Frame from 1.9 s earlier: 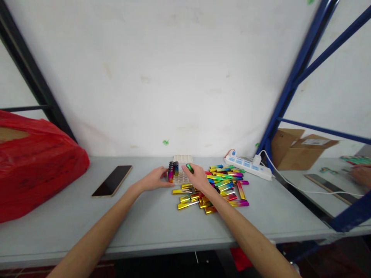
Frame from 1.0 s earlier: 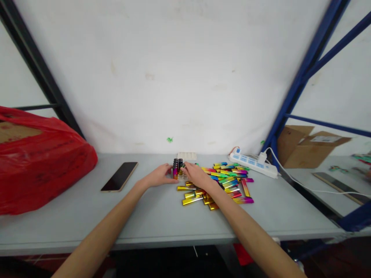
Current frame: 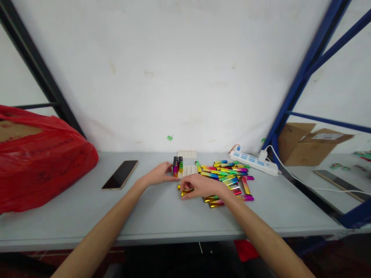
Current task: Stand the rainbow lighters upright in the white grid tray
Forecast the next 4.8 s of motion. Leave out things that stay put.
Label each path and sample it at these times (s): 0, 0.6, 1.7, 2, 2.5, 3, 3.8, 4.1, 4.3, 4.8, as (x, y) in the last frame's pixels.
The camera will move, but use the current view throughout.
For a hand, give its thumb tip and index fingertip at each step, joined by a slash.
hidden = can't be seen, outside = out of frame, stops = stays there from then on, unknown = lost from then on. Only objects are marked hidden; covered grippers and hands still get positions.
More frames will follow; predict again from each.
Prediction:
silver-gold lighter: (188, 192) (191, 160) (195, 165) (192, 163) (196, 162) (190, 167) (181, 168) stops
right hand: (184, 199)/(184, 193) (195, 157)/(192, 158) (195, 155)/(191, 165) (190, 160)/(192, 169) (193, 160)/(196, 167) (187, 163)/(191, 169) (185, 169)/(188, 170) (205, 166)/(205, 165) stops

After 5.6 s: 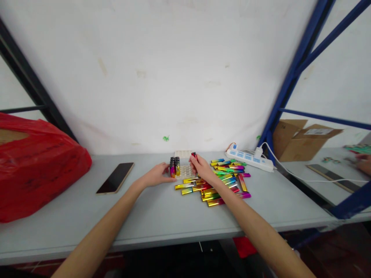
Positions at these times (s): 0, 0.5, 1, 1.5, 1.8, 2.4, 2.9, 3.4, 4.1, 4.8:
red-gold lighter: (195, 158) (193, 165) (186, 168) (179, 170) (179, 171) (178, 172) (177, 171) (177, 171) (173, 172) (173, 171)
blue-gold lighter: hidden hidden hidden (217, 164) (217, 164) (217, 164) (213, 162) (204, 154) (197, 159) (185, 163)

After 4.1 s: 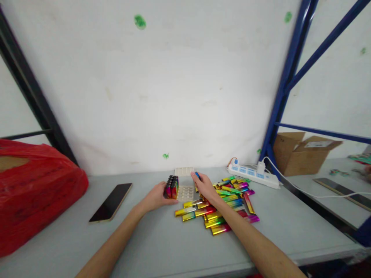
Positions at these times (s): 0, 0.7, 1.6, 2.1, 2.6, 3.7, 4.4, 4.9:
blue-gold lighter: (198, 178) (186, 183) (182, 182) (181, 182) hidden (183, 181) (182, 180) hidden
silver-gold lighter: hidden hidden hidden (208, 183) (203, 172) (194, 180) (184, 185) (182, 184)
right hand: (192, 173)/(196, 182) (184, 183)/(186, 188) (188, 183)/(188, 181) (211, 183)/(208, 183) (198, 172)/(199, 175) (195, 172)/(190, 184) (182, 184)/(186, 187) (195, 182)/(198, 183)

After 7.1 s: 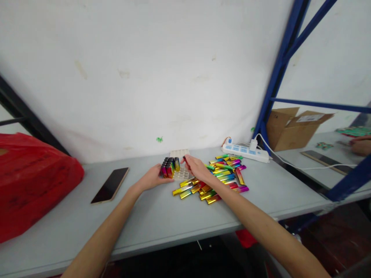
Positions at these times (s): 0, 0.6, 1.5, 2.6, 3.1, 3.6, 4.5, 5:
red-gold lighter: (186, 162) (187, 164) (178, 165) hidden hidden (176, 167) hidden hidden
green-gold lighter: hidden hidden hidden (194, 156) (193, 156) (191, 159) (182, 168) (178, 170)
right hand: (186, 154)/(183, 166) (180, 164)/(182, 166) (175, 167)/(178, 163) (192, 158)/(193, 156) (189, 152)/(189, 159) (184, 157)/(192, 166) (180, 164)/(183, 168) (175, 172)/(179, 170)

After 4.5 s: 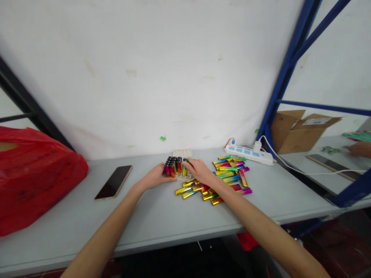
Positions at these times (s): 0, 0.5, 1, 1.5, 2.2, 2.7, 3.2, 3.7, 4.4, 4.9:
white grid tray: (181, 175) (179, 175) (182, 173) (181, 174) (182, 174) (182, 175) (182, 174) (181, 174) (181, 174) (183, 167)
silver-gold lighter: (190, 183) (190, 183) (190, 183) (188, 179) (189, 162) (191, 164) (187, 163) (181, 171) (179, 172) (178, 170)
right hand: (183, 164)/(186, 168) (178, 171)/(182, 169) (190, 184)/(188, 180) (188, 182)/(184, 177) (185, 165)/(191, 171) (183, 163)/(192, 171) (183, 164)/(186, 168) (180, 168)/(184, 172) (177, 174)/(184, 174) (178, 190)/(179, 184)

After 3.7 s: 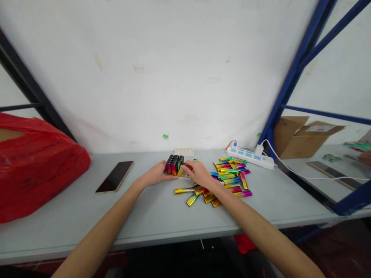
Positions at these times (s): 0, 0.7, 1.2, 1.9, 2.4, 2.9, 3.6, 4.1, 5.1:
white grid tray: (181, 173) (181, 173) (184, 166) (183, 172) stops
silver-gold lighter: (184, 191) (184, 191) (181, 184) (187, 167) (188, 164) (190, 161) (187, 163) stops
right hand: (181, 166)/(184, 171) (178, 172)/(185, 173) (178, 188)/(179, 183) (183, 160)/(184, 171) (182, 162)/(193, 171) (184, 160)/(186, 165) (186, 163)/(187, 164) (198, 167)/(198, 164) (200, 164)/(197, 159)

